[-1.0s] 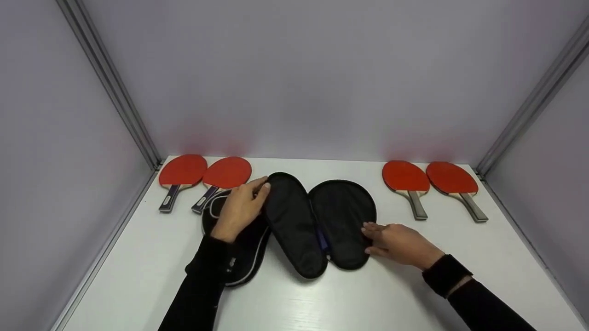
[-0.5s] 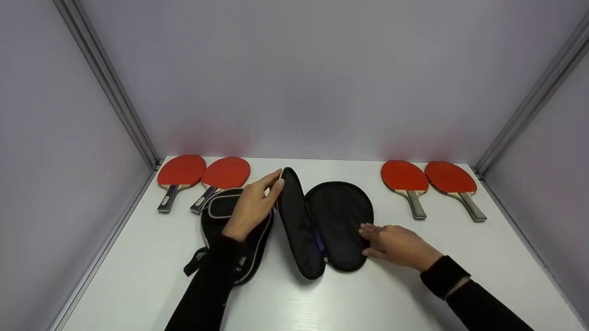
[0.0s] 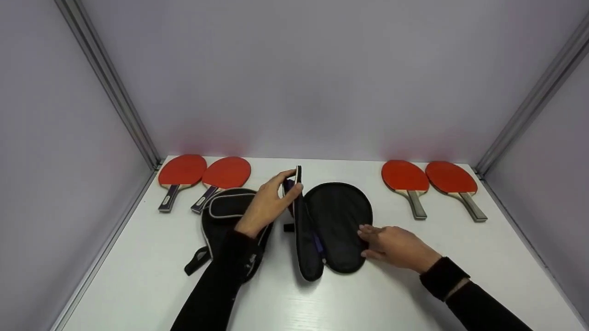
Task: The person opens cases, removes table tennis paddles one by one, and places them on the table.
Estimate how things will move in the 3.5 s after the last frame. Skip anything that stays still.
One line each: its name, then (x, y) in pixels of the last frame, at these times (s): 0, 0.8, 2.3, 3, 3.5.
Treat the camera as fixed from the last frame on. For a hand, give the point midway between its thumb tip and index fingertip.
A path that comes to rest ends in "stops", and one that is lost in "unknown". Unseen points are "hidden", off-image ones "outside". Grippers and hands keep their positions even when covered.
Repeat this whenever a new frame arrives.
blue paddle case: (326, 226) (329, 228) (328, 233) (335, 220) (342, 203)
left hand: (302, 175) (315, 197) (319, 205) (320, 207) (323, 215)
right hand: (360, 242) (353, 247) (337, 266) (334, 253) (339, 235)

